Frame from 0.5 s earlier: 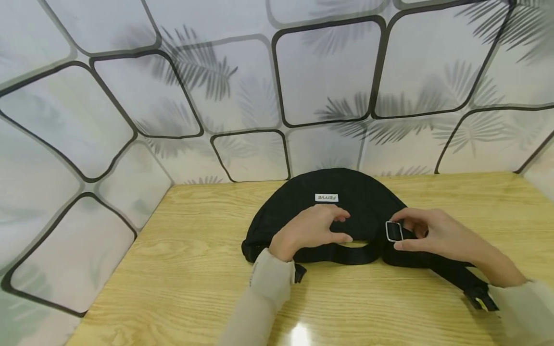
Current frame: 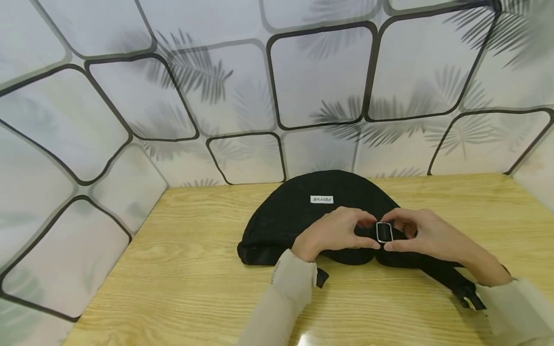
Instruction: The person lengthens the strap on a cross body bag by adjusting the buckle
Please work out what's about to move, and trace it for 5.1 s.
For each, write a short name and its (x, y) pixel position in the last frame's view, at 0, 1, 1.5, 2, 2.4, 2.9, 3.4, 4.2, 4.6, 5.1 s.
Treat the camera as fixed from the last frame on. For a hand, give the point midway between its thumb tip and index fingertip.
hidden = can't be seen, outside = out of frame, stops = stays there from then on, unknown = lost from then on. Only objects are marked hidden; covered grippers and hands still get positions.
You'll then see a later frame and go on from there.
black bag strap with silver slider buckle: (384, 232) (371, 228) (370, 225) (373, 225) (375, 227) (373, 224) (373, 224) (377, 227) stops
right hand: (382, 235) (394, 234) (390, 229) (384, 229) (382, 229) (384, 227) (385, 229) (385, 228) (387, 227) (386, 221)

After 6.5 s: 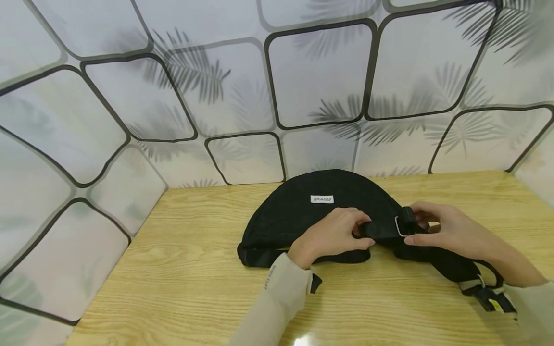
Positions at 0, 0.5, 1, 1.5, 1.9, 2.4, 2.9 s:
black bag strap with silver slider buckle: (403, 226) (423, 231) (426, 245) (438, 251) (447, 267) (452, 311) (452, 311)
left hand: (372, 233) (361, 235) (357, 244) (346, 246) (341, 244) (305, 252) (290, 252)
right hand: (402, 228) (420, 231) (423, 245) (434, 250) (441, 250) (450, 239) (435, 247)

